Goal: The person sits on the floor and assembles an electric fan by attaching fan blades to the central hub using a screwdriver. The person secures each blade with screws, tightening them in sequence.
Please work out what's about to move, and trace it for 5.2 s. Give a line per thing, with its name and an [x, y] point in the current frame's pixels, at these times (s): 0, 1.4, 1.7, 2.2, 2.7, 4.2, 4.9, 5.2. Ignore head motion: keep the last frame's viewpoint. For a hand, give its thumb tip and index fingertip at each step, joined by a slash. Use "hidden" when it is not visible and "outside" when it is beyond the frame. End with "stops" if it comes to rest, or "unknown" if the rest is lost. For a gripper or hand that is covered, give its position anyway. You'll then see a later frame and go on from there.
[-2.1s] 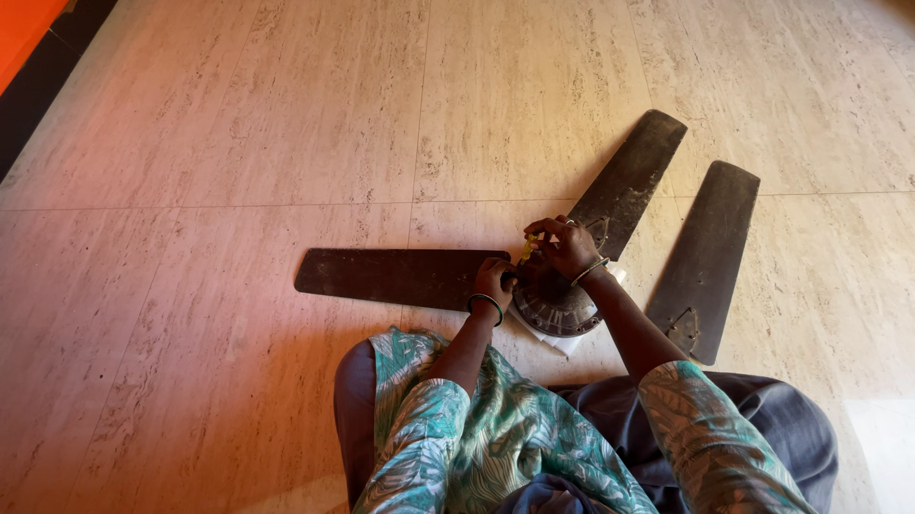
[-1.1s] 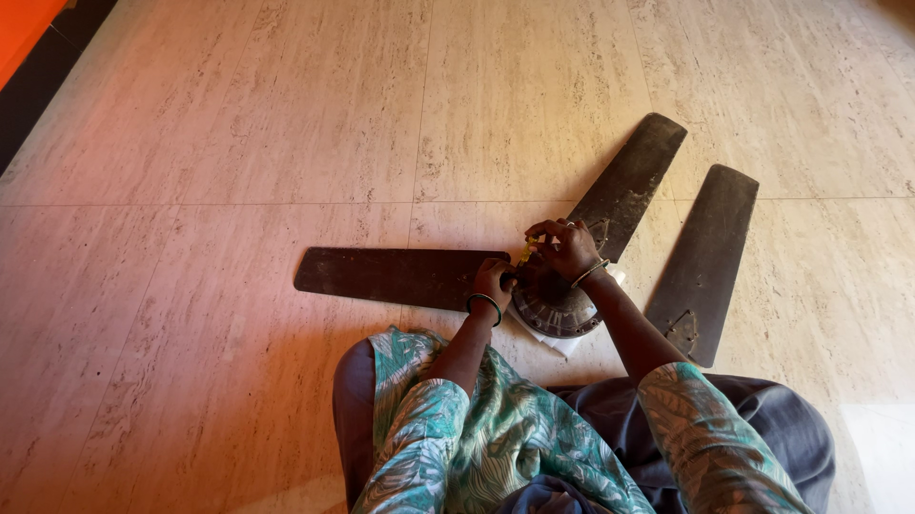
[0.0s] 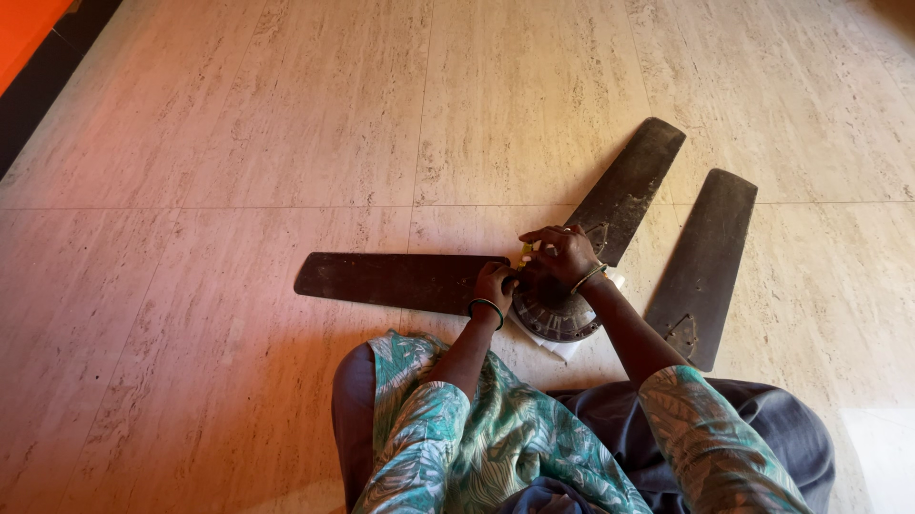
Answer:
left hand: [514, 282]/[514, 274] [514, 280]/[517, 274] [516, 279]/[518, 273] [513, 279]/[516, 272] [526, 267]/[517, 255] [526, 264]/[522, 256] [527, 268]/[518, 252] [523, 267]/[525, 256]

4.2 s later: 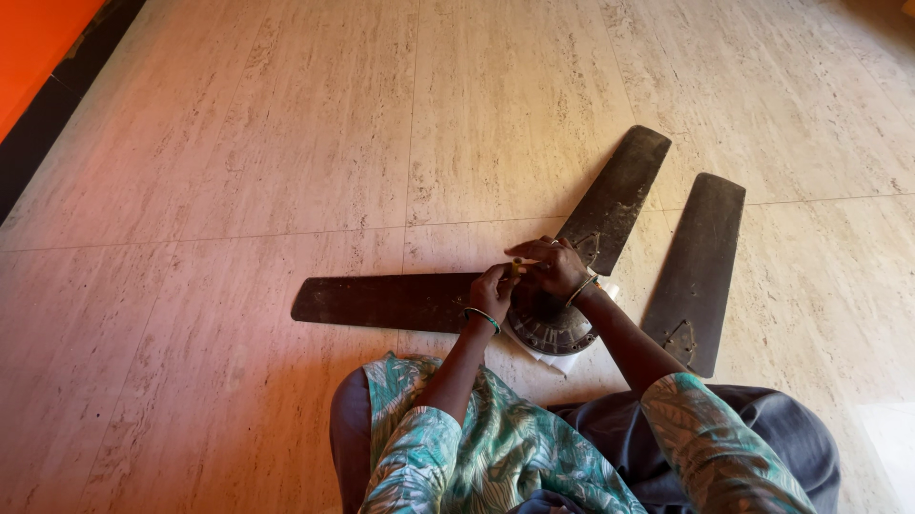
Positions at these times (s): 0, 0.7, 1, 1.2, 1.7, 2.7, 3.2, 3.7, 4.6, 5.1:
left hand: [519, 275]/[514, 267] [521, 279]/[510, 264] [517, 278]/[518, 267] [519, 280]/[511, 263] [520, 284]/[509, 257] [520, 278]/[500, 248] [519, 279]/[499, 245] [506, 277]/[474, 243] [426, 346]/[408, 350] [426, 341]/[412, 346]

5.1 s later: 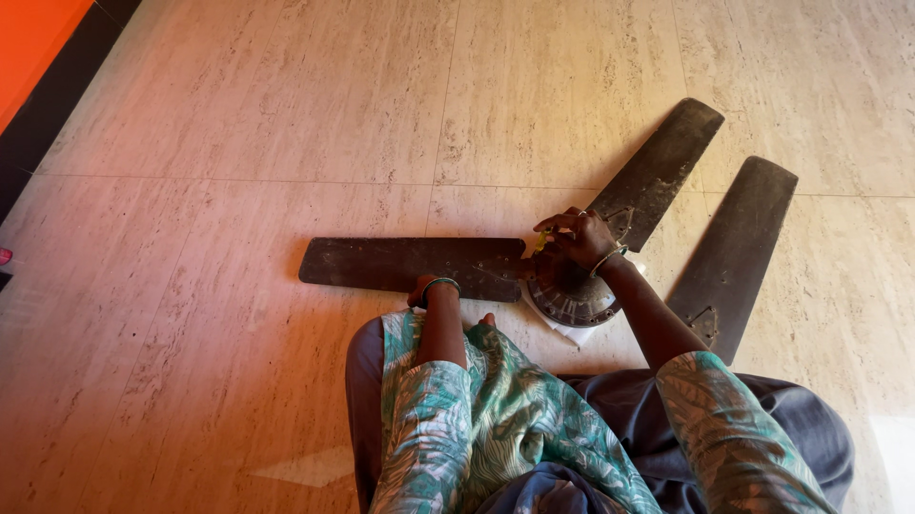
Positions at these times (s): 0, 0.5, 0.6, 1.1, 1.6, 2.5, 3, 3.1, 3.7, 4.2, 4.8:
left hand: [445, 304]/[431, 307] [444, 294]/[428, 294] [436, 277]/[410, 279] [442, 315]/[465, 239] [464, 314]/[491, 246] [461, 311]/[499, 255] stops

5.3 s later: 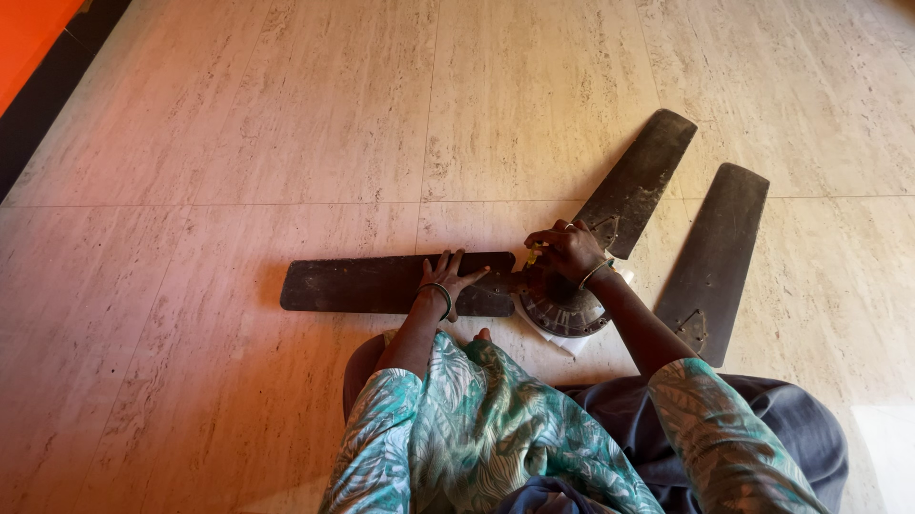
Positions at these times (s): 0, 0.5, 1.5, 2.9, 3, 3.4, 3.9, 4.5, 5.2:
dark brown fan blade: [397, 284] [398, 284] [399, 288] [403, 263] stops
small dark screw: hidden hidden hidden [485, 313] hidden hidden hidden [519, 282] [519, 279]
left hand: [450, 323]/[487, 266] [449, 323]/[488, 266] [449, 322]/[488, 266] [465, 325]/[465, 320] [479, 331]/[477, 331] [493, 330]/[490, 330] [493, 328]/[491, 327] [523, 290]/[521, 280] [522, 288]/[518, 280]

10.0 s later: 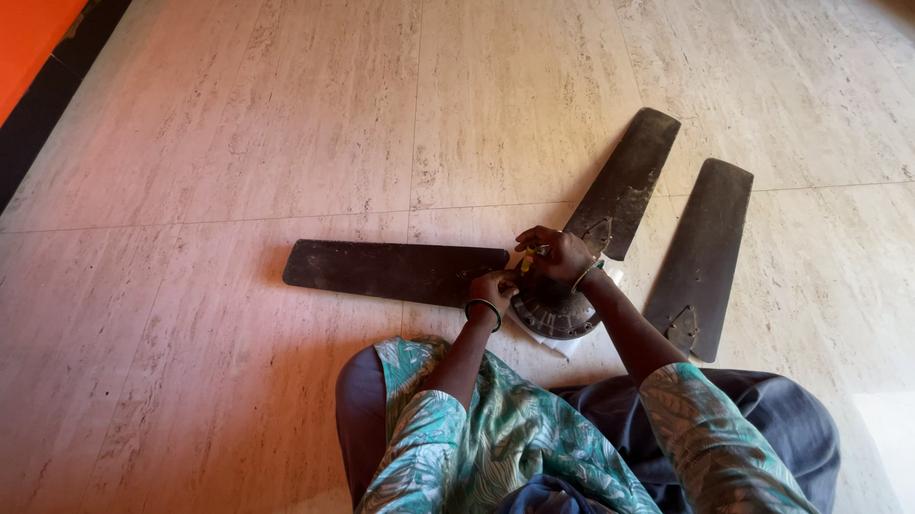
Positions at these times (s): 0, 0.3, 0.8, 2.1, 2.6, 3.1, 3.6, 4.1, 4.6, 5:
right hand: [529, 258]/[520, 239] [528, 264]/[519, 249] [530, 256]/[520, 244] [539, 263]/[517, 251] [524, 263]/[510, 251] [518, 268]/[528, 254] [516, 271]/[511, 253] [518, 267]/[512, 255] [515, 273]/[517, 252] [523, 271]/[512, 259]

